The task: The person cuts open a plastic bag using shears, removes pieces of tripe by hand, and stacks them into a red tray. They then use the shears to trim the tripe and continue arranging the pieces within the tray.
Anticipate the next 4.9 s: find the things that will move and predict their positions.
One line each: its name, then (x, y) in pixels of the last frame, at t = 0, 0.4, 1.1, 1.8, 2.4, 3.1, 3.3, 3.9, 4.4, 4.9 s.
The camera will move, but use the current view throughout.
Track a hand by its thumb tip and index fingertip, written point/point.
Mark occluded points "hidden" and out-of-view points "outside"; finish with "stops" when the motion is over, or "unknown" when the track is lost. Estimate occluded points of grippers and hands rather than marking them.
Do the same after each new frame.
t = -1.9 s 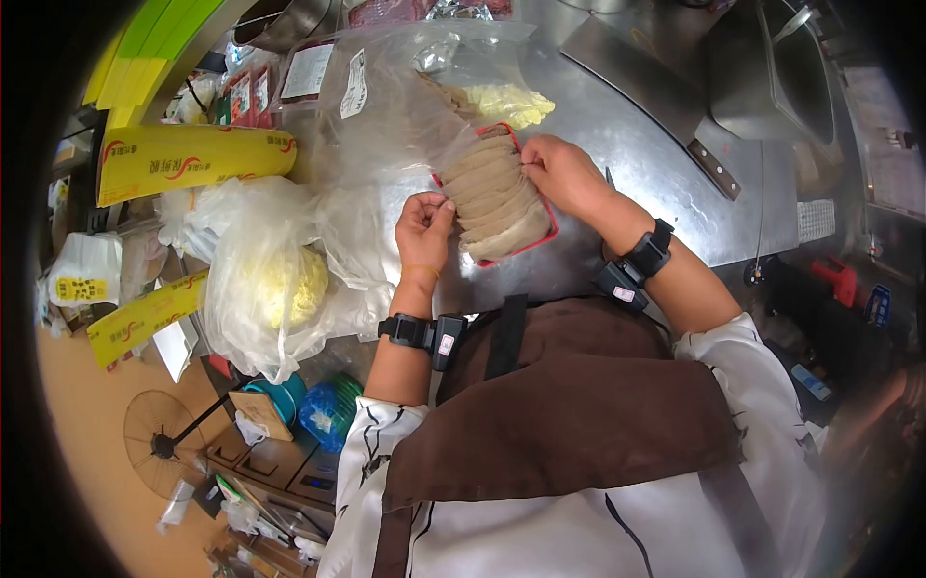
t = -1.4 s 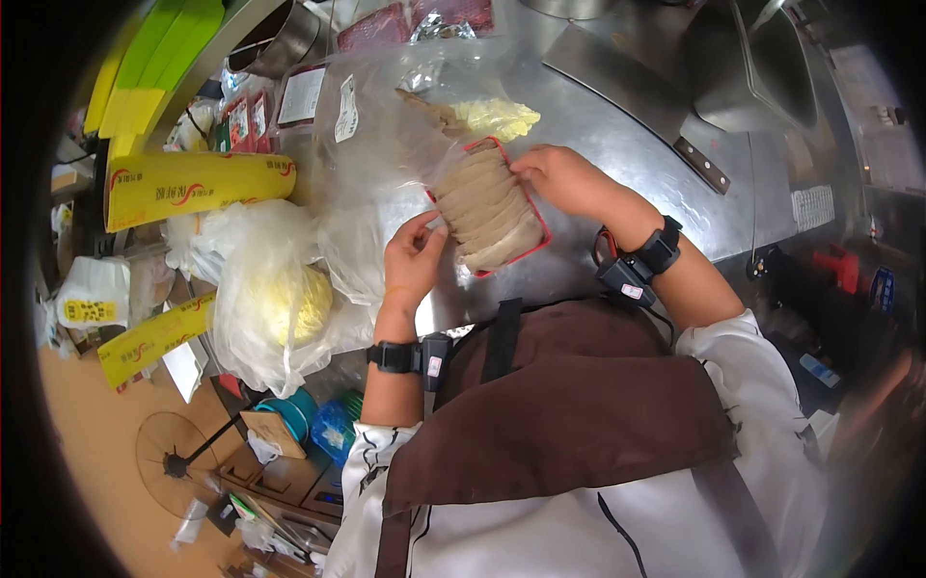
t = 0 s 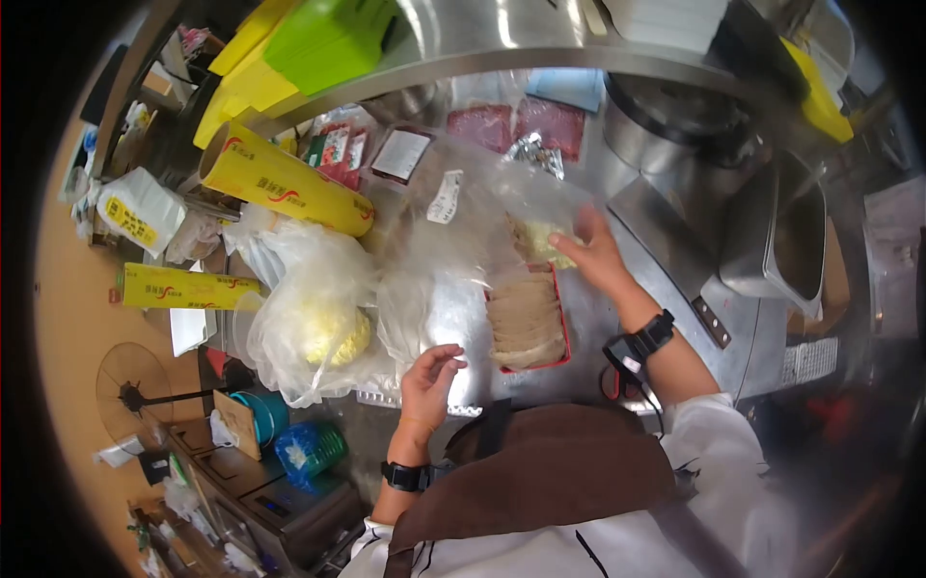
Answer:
clear plastic bag of tripe: (485, 217) (463, 210) (645, 139) (700, 155) stops
left hand: (456, 364)/(455, 349) (445, 355)/(445, 338) (447, 312)/(429, 271) (493, 355)/(494, 349) (499, 348)/(497, 348) (502, 359)/(496, 357) (503, 361)/(499, 359) (499, 357)/(497, 345) (495, 353)/(491, 337) (503, 349)/(487, 336)
right hand: (564, 225)/(579, 214) (482, 181)/(482, 198) (828, 90)/(777, 70) (722, 188)/(700, 178) (665, 242)/(652, 232) (507, 369)/(493, 360) (511, 365)/(497, 357) (507, 365)/(498, 359) (508, 361)/(485, 346) (507, 355)/(487, 342)

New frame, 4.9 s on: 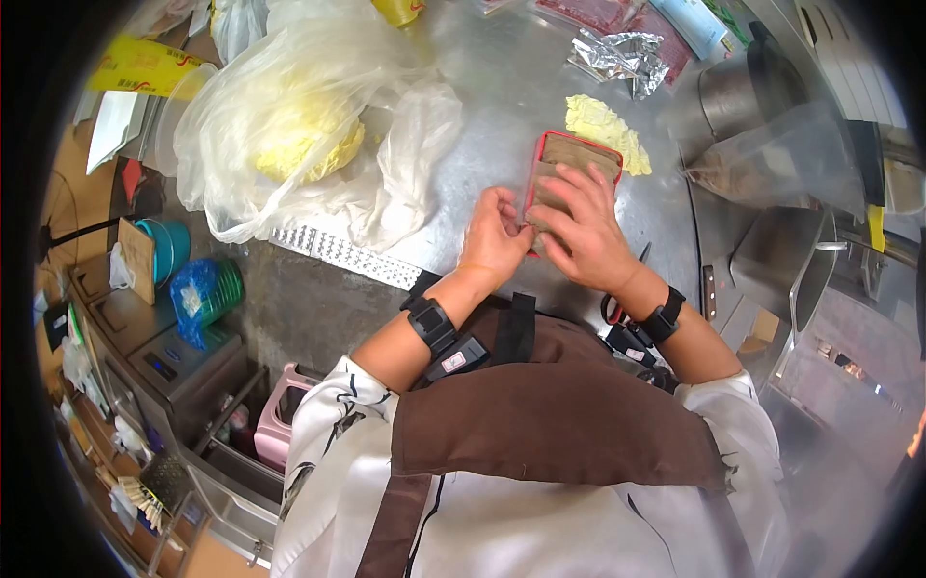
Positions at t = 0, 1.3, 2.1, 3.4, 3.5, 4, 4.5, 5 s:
left hand: (531, 227)/(516, 205) (532, 221)/(531, 218) (525, 222)/(525, 213) (534, 229)/(530, 201) (534, 230)/(533, 207) (533, 216)/(528, 204) (536, 211)/(547, 176) (538, 208)/(548, 170)
right hand: (551, 238)/(539, 214) (551, 239)/(546, 209) (552, 239)/(552, 219) (549, 234)/(544, 218) (549, 235)/(543, 217) (595, 229)/(594, 193) (602, 234)/(602, 201) (600, 229)/(603, 199)

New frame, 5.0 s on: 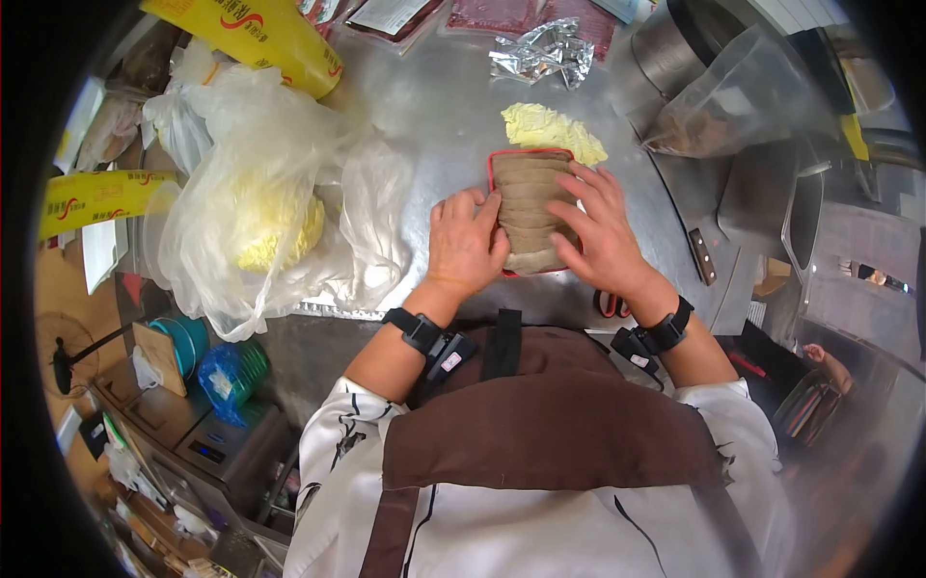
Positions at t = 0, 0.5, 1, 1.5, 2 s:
left hand: (498, 232)/(497, 194) (499, 234)/(494, 190) (491, 211)/(495, 185) (504, 195)/(502, 185) (502, 186)/(499, 180)
right hand: (559, 237)/(553, 208) (514, 212)/(510, 189) (580, 187)/(576, 175) (567, 187)/(570, 184) (564, 180)/(569, 175)

